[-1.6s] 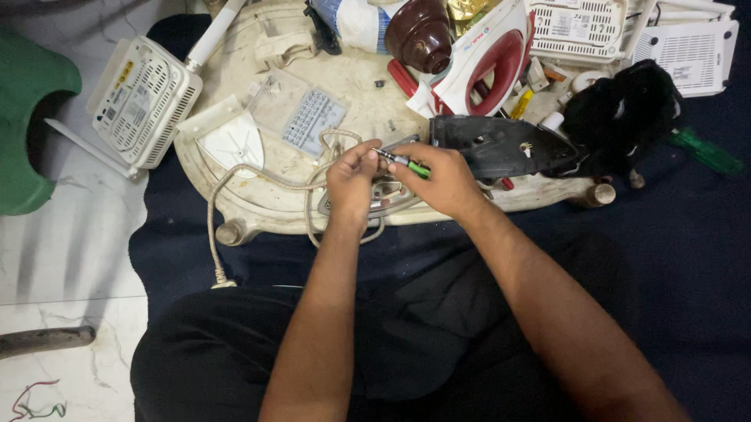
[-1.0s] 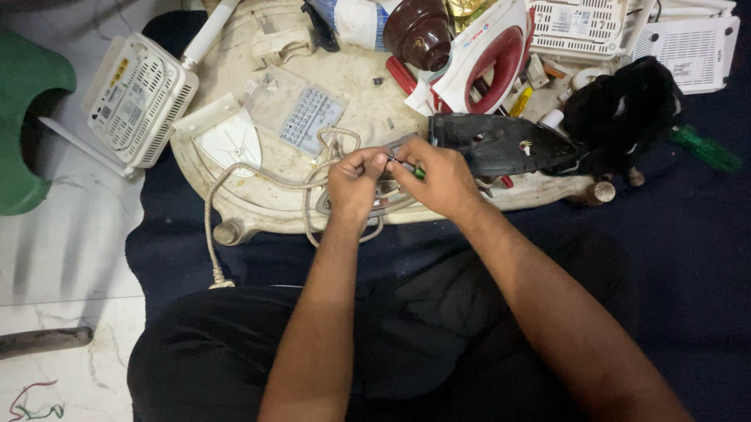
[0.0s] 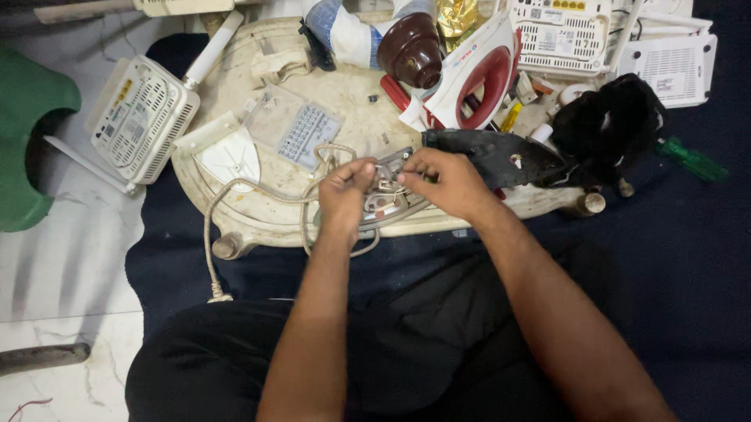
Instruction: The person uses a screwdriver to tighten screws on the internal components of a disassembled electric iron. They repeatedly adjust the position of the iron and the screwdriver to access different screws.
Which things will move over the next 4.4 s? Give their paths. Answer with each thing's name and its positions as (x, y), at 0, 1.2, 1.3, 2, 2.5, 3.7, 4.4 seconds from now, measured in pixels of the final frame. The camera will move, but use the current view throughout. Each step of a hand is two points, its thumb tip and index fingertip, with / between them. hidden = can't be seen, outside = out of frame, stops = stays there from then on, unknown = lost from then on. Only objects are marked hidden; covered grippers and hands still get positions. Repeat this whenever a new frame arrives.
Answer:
left hand: (371, 166)/(374, 161) (388, 174)/(387, 163) (387, 174)/(386, 162) (387, 175)/(388, 166) (388, 176)/(389, 167) (372, 168)/(374, 162) (390, 177)/(390, 171)

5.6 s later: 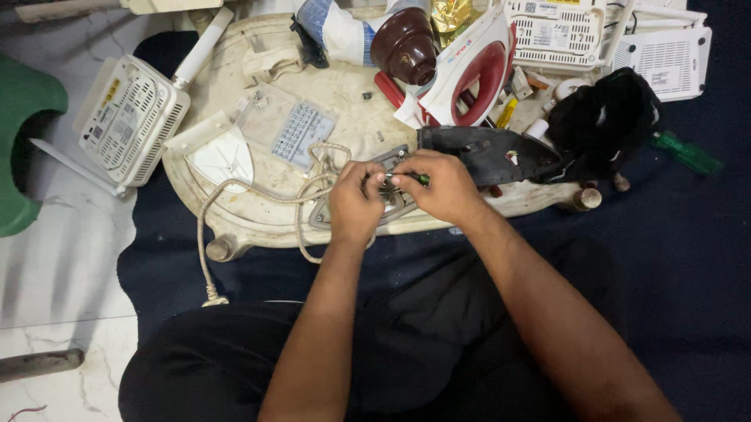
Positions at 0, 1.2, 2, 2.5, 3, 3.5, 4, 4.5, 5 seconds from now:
green precision screwdriver: (417, 177) (432, 174) (426, 175) (378, 184) (343, 192) (329, 188) hidden hidden hidden
grey metal iron soleplate: (386, 200) (390, 192) (391, 191) (367, 205) stops
left hand: (375, 177)/(378, 173) (398, 197)/(391, 177) (397, 194)/(393, 172) (391, 189)/(381, 176) (353, 189)/(338, 177) (346, 178)/(347, 177) (302, 165)/(305, 170) (297, 159)/(298, 161) (291, 161)/(304, 166)
right hand: (396, 182)/(399, 172) (422, 179)/(421, 166) (414, 182)/(411, 168) (396, 156)/(399, 150) (388, 158)/(380, 154) (360, 167)/(358, 172) (299, 143)/(302, 141) (292, 141)/(294, 138) (292, 141)/(293, 137)

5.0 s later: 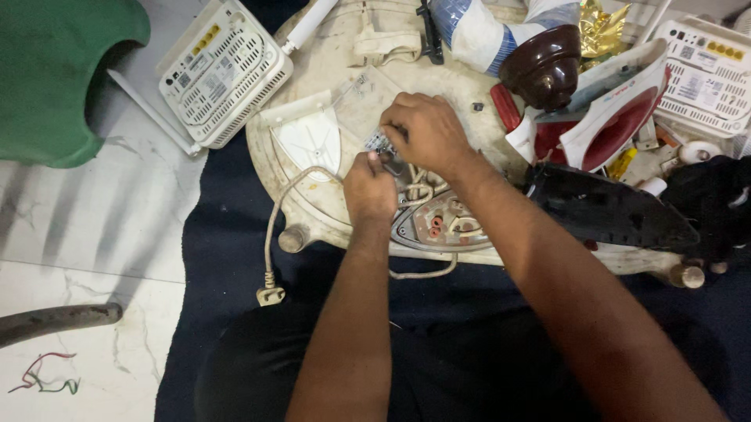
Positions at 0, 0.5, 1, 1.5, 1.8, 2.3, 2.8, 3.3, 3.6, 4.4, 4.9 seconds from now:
green precision screwdriver: hidden hidden hidden hidden hidden hidden (420, 157) (475, 202) (474, 204) (463, 198) (458, 226)
left hand: (372, 151)/(381, 159) (373, 151)/(380, 160) (374, 151)/(381, 160) (374, 152)/(381, 159) (375, 150)/(384, 159) (376, 151)/(381, 159) (414, 152)/(419, 152) (474, 204)/(472, 203) (471, 212)/(467, 213) (467, 198)/(461, 202) (458, 188)/(458, 181)
right hand: (385, 131)/(387, 127) (382, 135)/(385, 131) (383, 134)/(386, 130) (382, 133)/(385, 128) (388, 120)/(388, 116) (387, 122)/(391, 120) (472, 170)/(468, 169) (497, 189)/(489, 189) (497, 194)/(492, 191) (498, 191)/(483, 183) (465, 225)/(450, 220)

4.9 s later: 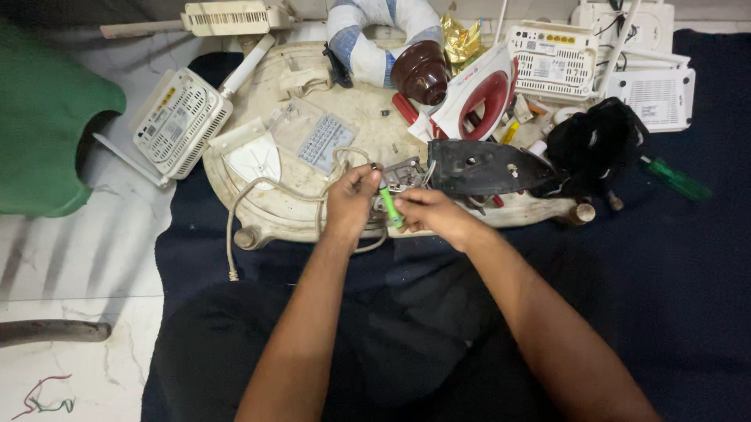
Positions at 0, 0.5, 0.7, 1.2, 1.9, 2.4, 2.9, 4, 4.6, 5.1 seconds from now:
green precision screwdriver: (390, 205) (450, 146) (458, 146) (432, 150) (417, 160) (415, 158) hidden hidden hidden hidden
grey metal iron soleplate: (399, 188) (398, 190) (404, 190) (406, 196) (404, 196) (409, 196) (371, 207) (402, 194) stops
left hand: (378, 172)/(381, 168) (389, 198)/(372, 184) (400, 200)/(392, 175) (403, 193)/(405, 180) (405, 195)/(403, 175) (415, 173)/(411, 157) (411, 181)/(417, 162) (406, 193)/(406, 178) stops
right hand: (394, 203)/(388, 205) (447, 152)/(460, 124) (453, 152)/(466, 119) (426, 155)/(432, 126) (418, 159)/(415, 144) (414, 164)/(410, 148) (416, 152)/(431, 158) (440, 185)/(441, 181) (427, 177)/(456, 182) (419, 179)/(437, 169)

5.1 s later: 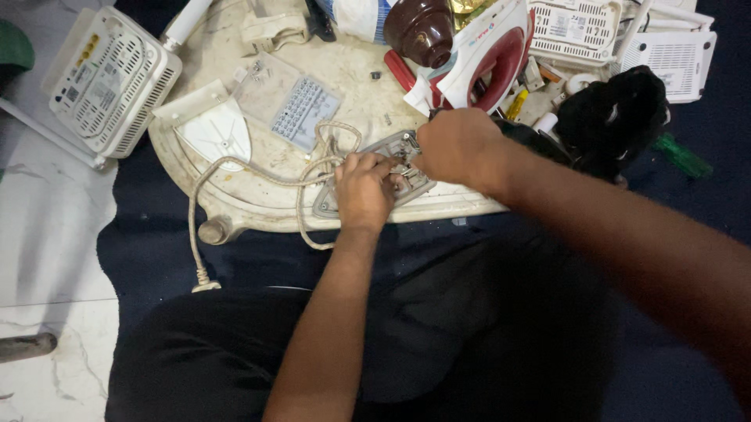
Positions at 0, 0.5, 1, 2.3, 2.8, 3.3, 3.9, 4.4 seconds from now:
right hand: (417, 165)/(437, 152) (416, 175)/(432, 184) (443, 175)/(446, 172) (432, 178)/(439, 174) (420, 174)/(431, 166) (423, 167)/(429, 190) (431, 172)/(436, 168) (427, 173)/(436, 168)

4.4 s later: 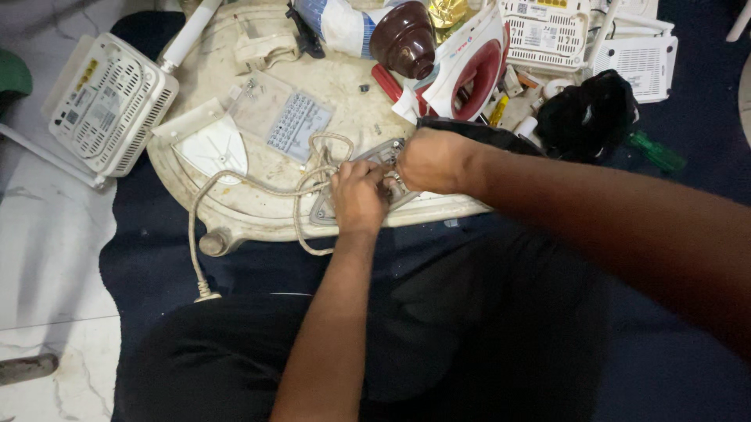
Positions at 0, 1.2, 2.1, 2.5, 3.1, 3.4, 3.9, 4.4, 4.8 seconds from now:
green precision screwdriver: hidden hidden (461, 137) (435, 143) (408, 168) (412, 167) (404, 171) (404, 166) (394, 156)
grey metal iron soleplate: (386, 181) (384, 175) (384, 178) (373, 181) (368, 179) stops
left hand: (388, 183)/(390, 168) (389, 180)/(389, 164) (387, 174)/(377, 154) (344, 207)/(321, 186) (352, 216)/(331, 180) stops
right hand: (419, 176)/(427, 170) (424, 125)/(424, 127) (449, 135)/(456, 130) (421, 146)/(426, 134) (393, 170)/(402, 161) (396, 169)/(405, 162) (390, 174)/(401, 165) (392, 166)/(403, 160) (377, 158)/(398, 150)

